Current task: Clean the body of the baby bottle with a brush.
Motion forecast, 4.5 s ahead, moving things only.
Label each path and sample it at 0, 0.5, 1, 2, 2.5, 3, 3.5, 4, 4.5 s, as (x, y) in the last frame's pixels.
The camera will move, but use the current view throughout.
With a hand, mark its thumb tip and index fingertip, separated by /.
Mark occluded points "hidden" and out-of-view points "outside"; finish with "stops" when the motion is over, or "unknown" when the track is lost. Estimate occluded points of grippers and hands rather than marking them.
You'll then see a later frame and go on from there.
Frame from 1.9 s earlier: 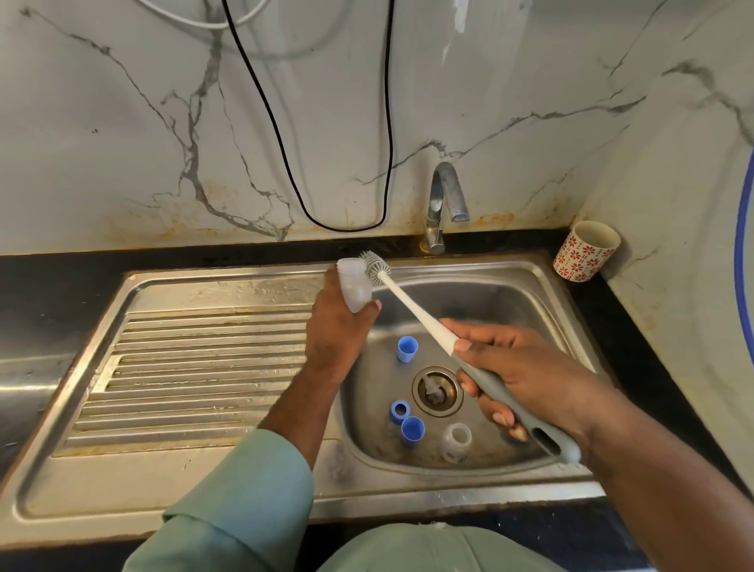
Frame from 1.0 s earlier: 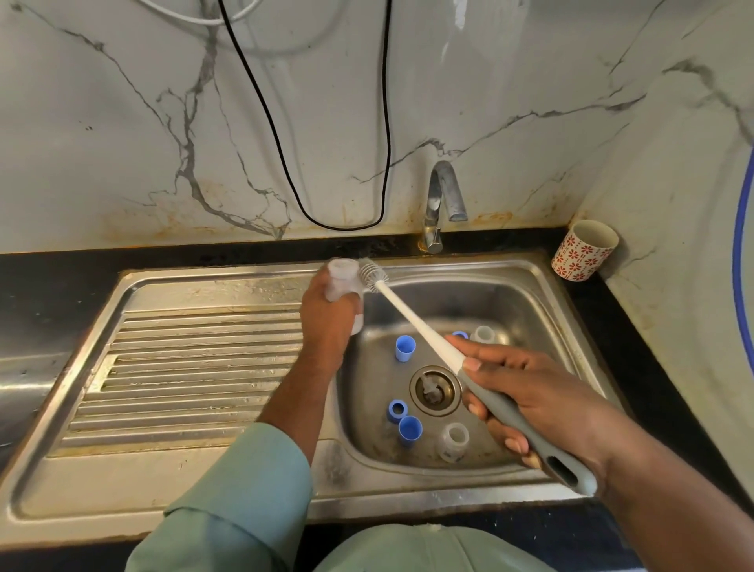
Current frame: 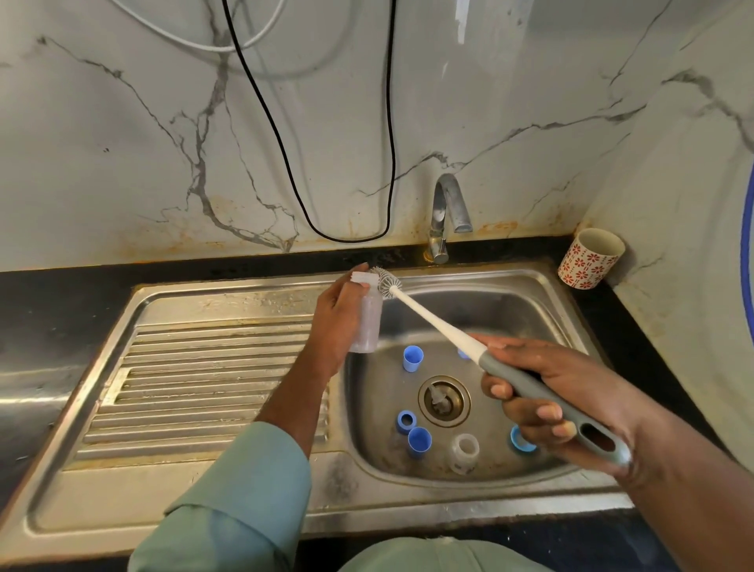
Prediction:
white and grey bottle brush: (478, 353) (482, 366) (464, 361) (435, 374) (457, 388) (450, 388) (449, 368) (461, 400) (460, 381)
translucent baby bottle: (365, 311) (368, 321) (383, 324) (367, 300) (349, 284) (344, 281) (370, 289) (343, 284) (346, 281)
left hand: (366, 276)/(373, 265) (365, 287)/(374, 270) (374, 295)/(380, 299) (347, 261)/(361, 282) (357, 257)/(338, 280) (340, 259)/(343, 271) (382, 264)/(368, 278) (350, 259)/(338, 275) (348, 262)/(341, 269)
right hand: (493, 348)/(489, 372) (486, 348)/(494, 388) (473, 352)/(466, 374) (435, 373)/(415, 337) (454, 390)/(431, 350) (451, 388)/(431, 348) (447, 368)/(429, 331) (455, 400)/(435, 357) (456, 379)/(435, 360)

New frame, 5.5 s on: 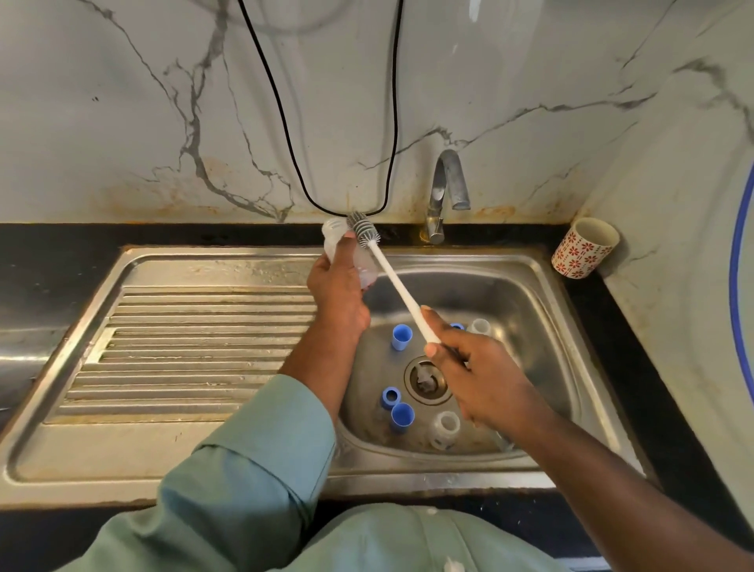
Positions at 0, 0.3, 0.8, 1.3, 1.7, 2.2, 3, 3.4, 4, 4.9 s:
white and grey bottle brush: (432, 341) (429, 344) (423, 350) (429, 352) (420, 333) (422, 322) (432, 337) (439, 343) (453, 360) (441, 360)
translucent baby bottle: (351, 252) (351, 258) (354, 259) (346, 249) (342, 239) (346, 241) (356, 246) (345, 245) (339, 252) (320, 244)
left hand: (353, 237)/(348, 247) (347, 241)/(347, 253) (331, 235)/(350, 244) (327, 226)/(348, 242) (331, 210)/(337, 232) (336, 222)/(340, 234) (354, 219)/(357, 240) (341, 220)/(350, 236) (348, 223)/(355, 242) (311, 215)/(326, 235)
right hand: (435, 343)/(418, 305) (429, 348)/(416, 311) (422, 351)/(406, 317) (424, 349)/(406, 318) (421, 338)/(406, 299) (424, 324)/(411, 287) (427, 338)/(417, 300) (438, 344)/(426, 305) (450, 352)/(433, 322) (437, 355)/(427, 319)

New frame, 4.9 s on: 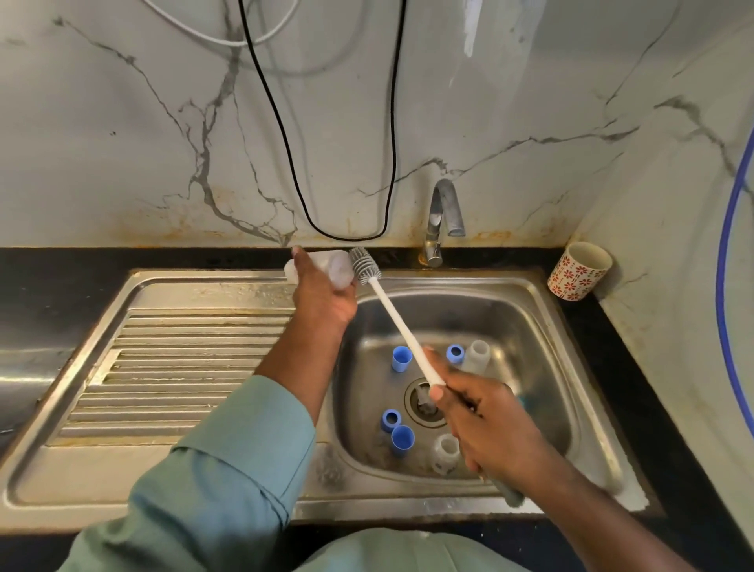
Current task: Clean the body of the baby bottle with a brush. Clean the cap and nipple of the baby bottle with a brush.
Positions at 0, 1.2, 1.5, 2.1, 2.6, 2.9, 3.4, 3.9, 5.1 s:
white and grey bottle brush: (437, 382) (429, 351) (431, 377) (443, 370) (464, 386) (466, 385) (484, 390) (518, 398) (566, 384)
translucent baby bottle: (322, 269) (330, 262) (320, 263) (363, 275) (387, 355) (386, 359) (384, 365) (382, 371) (382, 371)
translucent baby bottle with blue cartoon print: (445, 453) (445, 453) (445, 453) (445, 453) (445, 453) (445, 453) (445, 453) hidden (360, 345)
left hand: (313, 241)/(327, 259) (334, 233)/(335, 254) (333, 229)/(334, 253) (369, 252)/(356, 270) (397, 362)/(382, 331) (378, 378)/(387, 354) (406, 379)/(396, 341) (468, 455)/(447, 439) (364, 330)/(345, 334)
right hand: (434, 377)/(423, 342) (427, 355)/(417, 318) (426, 372)/(414, 333) (444, 373)/(429, 347) (461, 388)/(456, 366) (462, 387)/(460, 363) (479, 392)/(477, 367) (509, 399)/(505, 364) (588, 394)/(577, 371)

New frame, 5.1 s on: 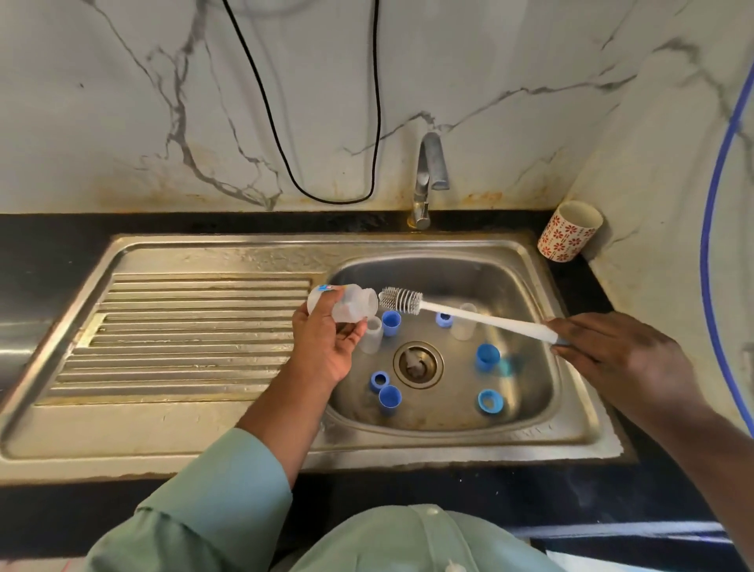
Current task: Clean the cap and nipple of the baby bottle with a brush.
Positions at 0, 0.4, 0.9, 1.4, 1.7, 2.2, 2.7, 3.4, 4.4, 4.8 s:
white and grey bottle brush: (544, 334) (480, 331) (468, 343) (456, 364) (470, 351) (462, 338) (462, 365) (454, 362) (445, 358) (420, 364)
translucent baby bottle with blue cartoon print: (343, 303) (352, 309) (343, 295) (336, 287) (342, 287) (344, 286) (345, 283) (339, 274) (331, 271) (314, 279)
left hand: (345, 286)/(328, 293) (356, 297)/(338, 295) (349, 289)/(326, 278) (333, 283)/(322, 269) (339, 282)/(328, 271) (344, 278)/(328, 270) (339, 277)/(333, 262) (332, 263)/(332, 237) (305, 236)/(324, 250) (288, 252)/(296, 262)
right hand: (566, 343)/(556, 322) (495, 333)/(487, 319) (471, 350)/(469, 334) (454, 363)/(456, 385) (463, 350)/(471, 373) (463, 342)/(457, 349) (460, 363)/(456, 381) (448, 367)/(449, 384) (441, 365)/(432, 368) (413, 364)/(423, 389)

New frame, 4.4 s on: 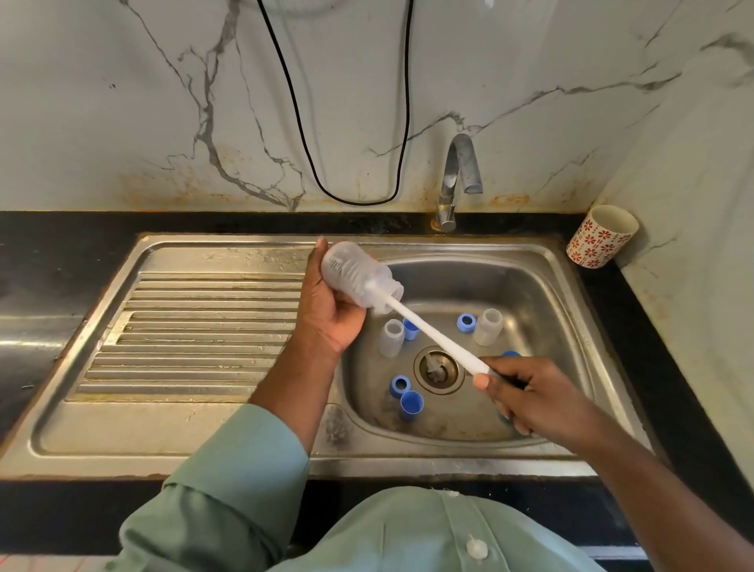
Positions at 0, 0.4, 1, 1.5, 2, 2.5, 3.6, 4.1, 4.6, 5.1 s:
white and grey bottle brush: (479, 369) (453, 374) (472, 361) (480, 365) (471, 365) (452, 356) (503, 339) (450, 299) (434, 318) (453, 337)
translucent baby bottle with blue cartoon print: (360, 276) (343, 283) (355, 278) (355, 270) (368, 272) (352, 265) (358, 307) (333, 237) (332, 246) (343, 266)
left hand: (336, 240)/(354, 254) (317, 255)/(326, 266) (330, 234)/(345, 244) (311, 228)/(335, 244) (330, 227)/(352, 238) (332, 227)/(336, 233) (340, 272)/(349, 278) (314, 201)/(312, 205) (315, 216)/(318, 219) (336, 225)/(336, 230)
right hand: (475, 376)/(465, 379) (447, 374)/(456, 400) (476, 365)/(465, 388) (478, 368)/(485, 395) (478, 354)/(466, 385) (457, 348)/(450, 379) (499, 350)/(507, 360) (437, 293)/(455, 310) (427, 325)/(430, 340) (457, 339)/(449, 361)

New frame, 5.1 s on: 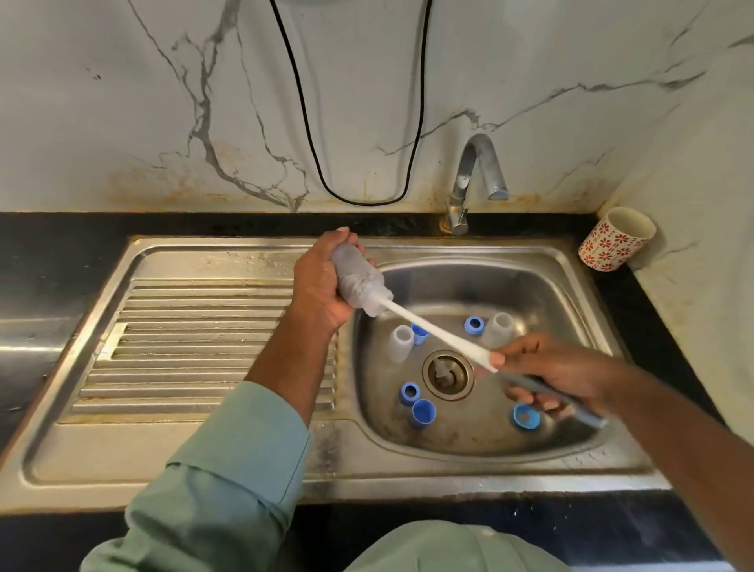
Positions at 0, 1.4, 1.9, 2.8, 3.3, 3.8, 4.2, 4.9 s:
white and grey bottle brush: (485, 359) (483, 363) (485, 370) (494, 326) (491, 344) (497, 365) (496, 357) (476, 330)
translucent baby bottle with blue cartoon print: (359, 278) (371, 280) (367, 256) (373, 240) (357, 269) (360, 270) (365, 288) (359, 287)
left hand: (352, 234)/(352, 240) (340, 218)/(356, 250) (361, 210)/(352, 223) (361, 198)/(352, 216) (346, 228)/(341, 241) (346, 236)/(343, 242) (353, 251)/(346, 257) (336, 249)/(333, 260)
right hand: (491, 361)/(480, 383) (479, 369)/(477, 357) (474, 408)/(464, 389) (488, 331)/(505, 352) (477, 364)/(499, 372) (493, 366)/(487, 385) (497, 380)/(487, 359) (497, 350)/(500, 328)

